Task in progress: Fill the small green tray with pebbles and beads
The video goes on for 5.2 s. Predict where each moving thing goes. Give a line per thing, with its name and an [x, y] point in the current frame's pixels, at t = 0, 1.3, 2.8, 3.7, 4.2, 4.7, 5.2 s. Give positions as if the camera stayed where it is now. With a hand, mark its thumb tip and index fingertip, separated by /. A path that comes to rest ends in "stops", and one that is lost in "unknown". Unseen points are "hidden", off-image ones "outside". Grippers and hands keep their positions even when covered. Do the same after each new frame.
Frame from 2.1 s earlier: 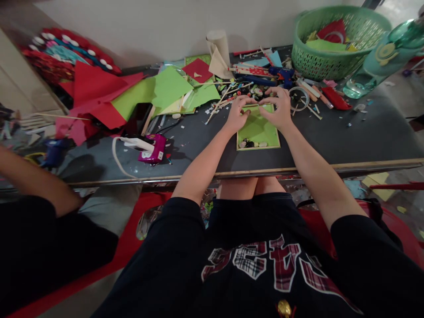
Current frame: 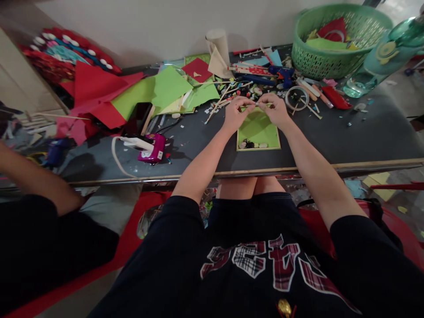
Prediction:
white tape roll: [297, 98] [297, 98] [298, 95] [275, 85] [286, 82] [284, 84] [259, 95]
left hand: [255, 106]/[254, 104] [255, 106]/[253, 107] [237, 88]/[235, 94] [237, 94]/[237, 96] [237, 93]/[237, 98] unknown
right hand: [259, 104]/[256, 104] [255, 108]/[253, 108] [286, 106]/[292, 101] [266, 97]/[266, 97] [273, 94]/[272, 94] [270, 95]/[271, 96] [252, 107]/[255, 107]

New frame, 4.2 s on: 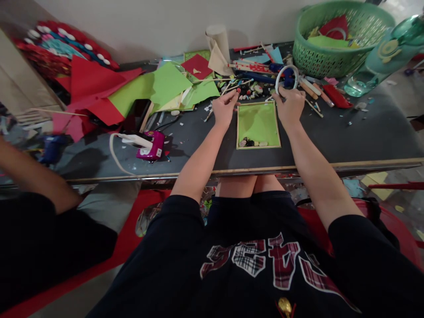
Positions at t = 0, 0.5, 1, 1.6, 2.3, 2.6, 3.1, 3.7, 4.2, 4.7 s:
white tape roll: [287, 80] [285, 82] [260, 92] [257, 93] [262, 100] [261, 102] [262, 94] [316, 90] stops
right hand: [273, 92]/[273, 92] [270, 93]/[271, 94] [252, 105]/[255, 106] [257, 101]/[252, 106] [258, 109]/[260, 116] [259, 111]/[265, 116] [268, 93]/[265, 103] [269, 91]/[269, 90] [255, 101]/[258, 103] [270, 91]/[268, 93]

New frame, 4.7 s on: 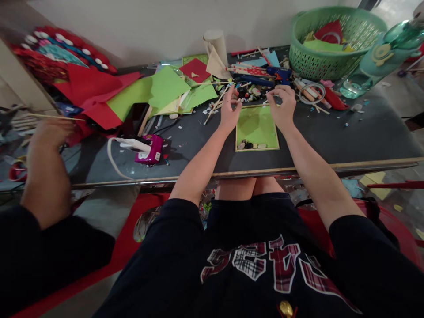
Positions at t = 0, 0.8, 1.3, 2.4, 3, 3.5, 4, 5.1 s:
left hand: [243, 103]/[241, 89] [246, 101]/[246, 100] [243, 104]/[246, 101] [245, 102]/[246, 102] [244, 103]/[246, 101] [244, 102]/[245, 100] [246, 102]/[249, 101] [255, 114]/[258, 104]

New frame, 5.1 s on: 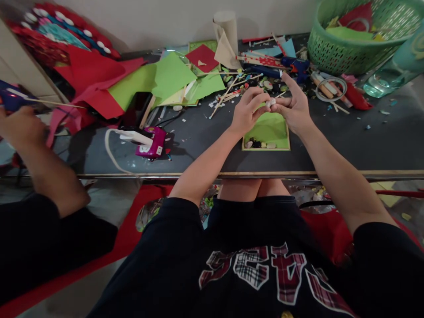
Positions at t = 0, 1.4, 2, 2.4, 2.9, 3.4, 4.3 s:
left hand: [267, 111]/[269, 99] [272, 112]/[276, 98] [273, 108]/[273, 96] [272, 109]/[273, 97] [273, 112]/[275, 102] [272, 108]/[274, 93] [271, 103]/[265, 107]
right hand: [271, 108]/[279, 72] [272, 111]/[279, 79] [273, 103]/[275, 101] [273, 102]/[275, 100] [273, 104]/[278, 95] [272, 104]/[268, 98] [271, 106]/[267, 103]

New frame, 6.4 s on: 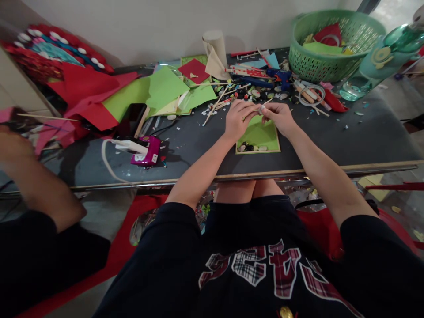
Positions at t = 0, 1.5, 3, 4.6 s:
white pebble: [262, 109] [260, 112] hidden [264, 125]
right hand: [261, 109]/[259, 111] [264, 109]/[260, 118] [263, 108]/[256, 114] [263, 128]/[259, 126]

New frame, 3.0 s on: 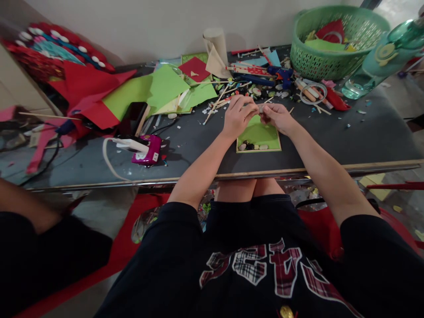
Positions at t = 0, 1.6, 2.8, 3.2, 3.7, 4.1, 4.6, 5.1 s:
white pebble: hidden [264, 123] [273, 147] [272, 148] [275, 143] [274, 142] [274, 142] [269, 143]
right hand: [264, 106]/[257, 113] [264, 127]/[260, 125] [275, 147]/[271, 146] [274, 148]/[270, 148] [277, 143]/[272, 144] [281, 140]/[271, 147] [275, 142]/[270, 142] [271, 145]/[269, 144]

